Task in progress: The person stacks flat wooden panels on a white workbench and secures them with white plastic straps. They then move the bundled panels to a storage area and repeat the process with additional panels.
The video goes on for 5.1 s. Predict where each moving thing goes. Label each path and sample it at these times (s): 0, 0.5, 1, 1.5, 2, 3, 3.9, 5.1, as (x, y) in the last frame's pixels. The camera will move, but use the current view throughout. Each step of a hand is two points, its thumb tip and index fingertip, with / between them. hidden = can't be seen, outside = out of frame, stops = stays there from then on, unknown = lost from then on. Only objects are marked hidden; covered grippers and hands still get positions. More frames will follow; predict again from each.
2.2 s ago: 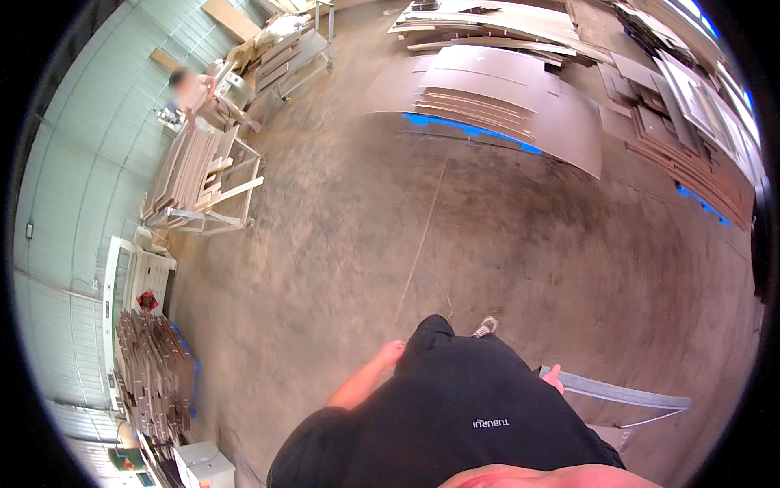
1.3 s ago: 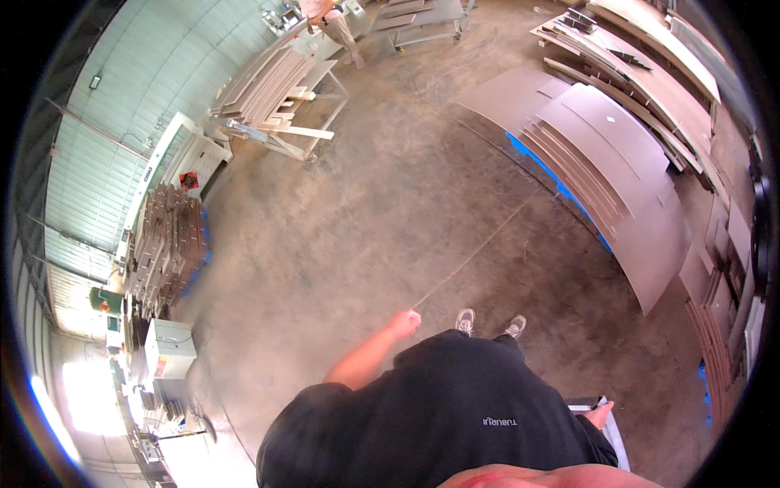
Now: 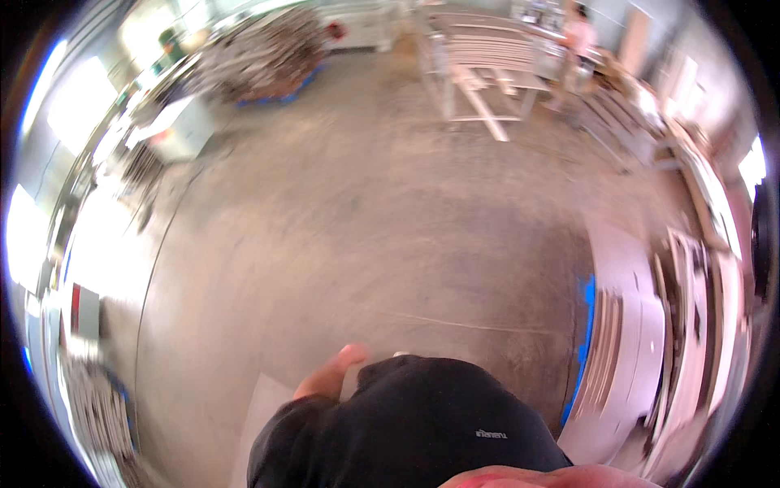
metal cart loaded with wooden panels: (485, 63) (485, 63) (485, 63) (485, 63) (485, 63) (441, 8) (443, 9) (424, 13)
left hand: (363, 357)/(364, 358) (379, 307)/(378, 309) (334, 234)/(336, 236) (325, 153)/(325, 155) (343, 91)/(344, 94) (382, 35)/(382, 36) (405, 13)/(409, 13) (383, 20)/(387, 18)
right hand: (506, 382)/(501, 390) (464, 277)/(466, 285) (431, 141)/(436, 148) (430, 108)/(433, 116) (417, 54)/(421, 56) (421, 25)/(429, 28) (422, 18)/(422, 24) (415, 24)/(414, 30)

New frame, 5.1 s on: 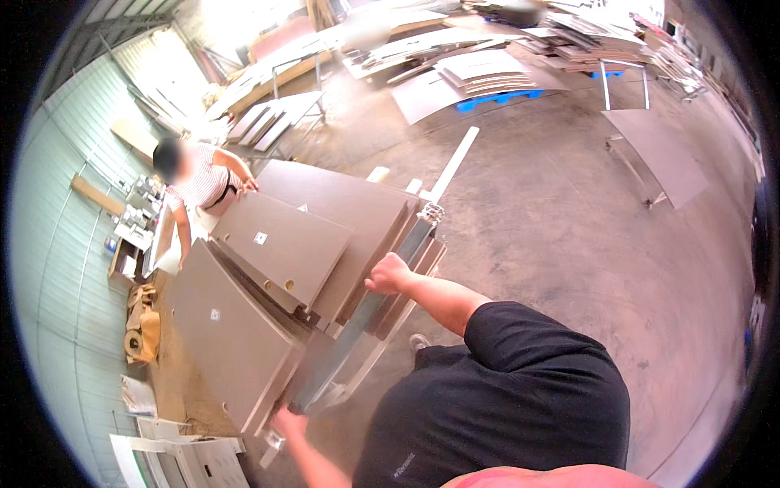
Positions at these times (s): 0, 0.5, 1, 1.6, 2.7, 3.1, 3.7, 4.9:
metal cart loaded with wooden panels: (292, 287) (277, 299) (283, 302) (365, 323) (425, 381) (431, 387) (418, 399) (475, 400)
left hand: (305, 411)/(290, 403) (290, 424)/(280, 414) (299, 437)/(294, 432) (453, 467)/(437, 464) outside outside outside (619, 464)/(608, 471)
right hand: (372, 279)/(390, 279) (366, 286)/(378, 285) (370, 287)/(385, 277) (495, 264)/(501, 255) (607, 293)/(604, 284) (625, 291)/(620, 280) (603, 306)/(590, 291) (606, 260)/(601, 258)

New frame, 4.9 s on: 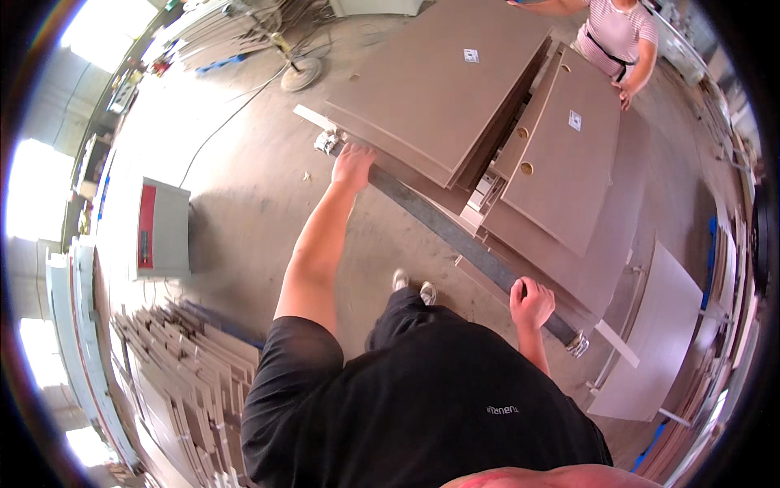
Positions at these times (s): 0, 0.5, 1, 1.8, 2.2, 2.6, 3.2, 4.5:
metal cart loaded with wooden panels: (500, 152) (496, 163) (475, 158) (455, 88) (475, 72) (502, 75) (521, 51) (501, 41)
left hand: (363, 169)/(371, 158) (376, 191)/(379, 179) (377, 222)/(378, 211) (391, 253)/(376, 226) (441, 257)/(429, 244) (490, 284)/(480, 272) (564, 211)/(555, 203) (617, 139)/(608, 138)
right hand: (521, 282)/(524, 282) (553, 260)/(556, 256) (561, 236)/(562, 233) (593, 153)/(601, 156) (626, 135)/(634, 136) (643, 132)/(652, 135) (621, 77)/(631, 83) (584, 32)/(589, 33)

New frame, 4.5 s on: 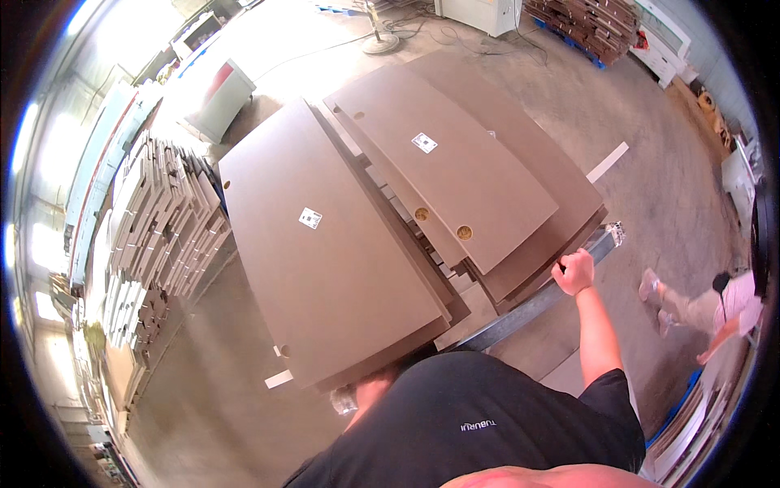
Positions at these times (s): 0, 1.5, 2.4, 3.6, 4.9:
metal cart loaded with wooden panels: (396, 220) (393, 244) (392, 235) (394, 224) (459, 178)
left hand: (394, 383)/(391, 373) (417, 403)/(416, 395) (415, 405)/(410, 398) (376, 377)/(373, 367) (565, 320)/(560, 316)
right hand: (557, 266)/(566, 272) (562, 260)/(568, 267) (560, 262)/(560, 264) (544, 294)/(544, 291) (706, 347)/(701, 349)

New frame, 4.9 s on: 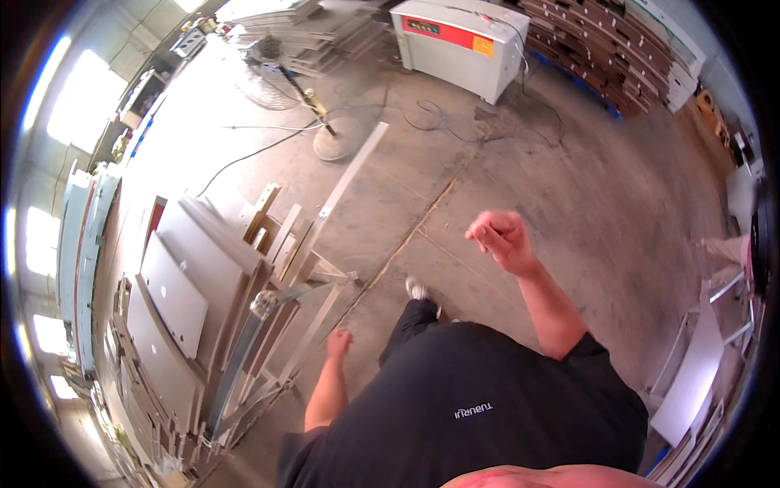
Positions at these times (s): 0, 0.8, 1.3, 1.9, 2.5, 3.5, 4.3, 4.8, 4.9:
left hand: (350, 333)/(350, 331) (412, 130)/(412, 132) (394, 138)/(395, 144) (351, 56)/(351, 60) (360, 62)/(364, 63) (329, 53)/(332, 55) (275, 108)/(278, 111) (220, 166)/(224, 165) (218, 170)/(222, 170)
right hand: (477, 232)/(476, 244) outside outside (387, 7)/(392, 11) (351, 15)/(354, 21) (281, 53)/(282, 60) (240, 93)/(245, 96) (216, 130)/(220, 130) (218, 140)/(223, 139)

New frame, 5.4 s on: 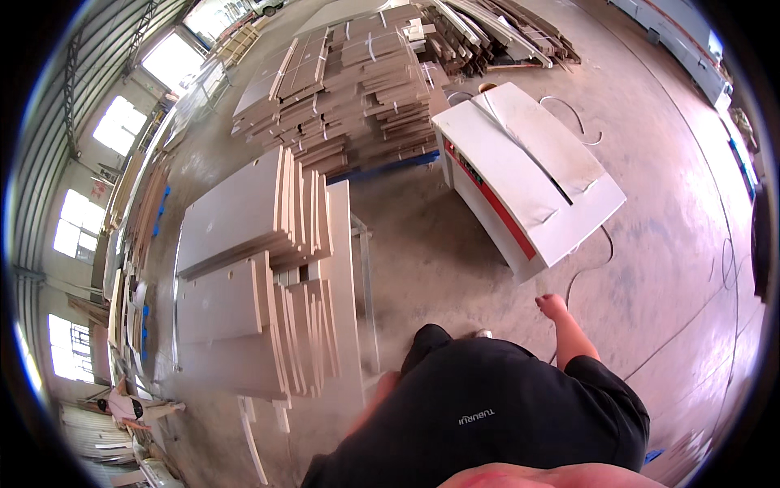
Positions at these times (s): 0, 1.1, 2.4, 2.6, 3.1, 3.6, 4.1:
white strapping machine with red stripe: (526, 177) (523, 152) (534, 137) (511, 133) stops
left hand: (408, 377)/(406, 379) (450, 137)/(442, 115) (424, 244)/(416, 236) (409, 289)/(399, 287) (433, 335)/(433, 334) (278, 331)/(277, 335) (267, 324)/(271, 332)
right hand: (538, 300)/(542, 303) (521, 229)/(558, 239) (491, 157)/(506, 144) (479, 151)/(488, 135) (434, 168)/(433, 161) (307, 251)/(304, 245) (282, 268)/(264, 248)

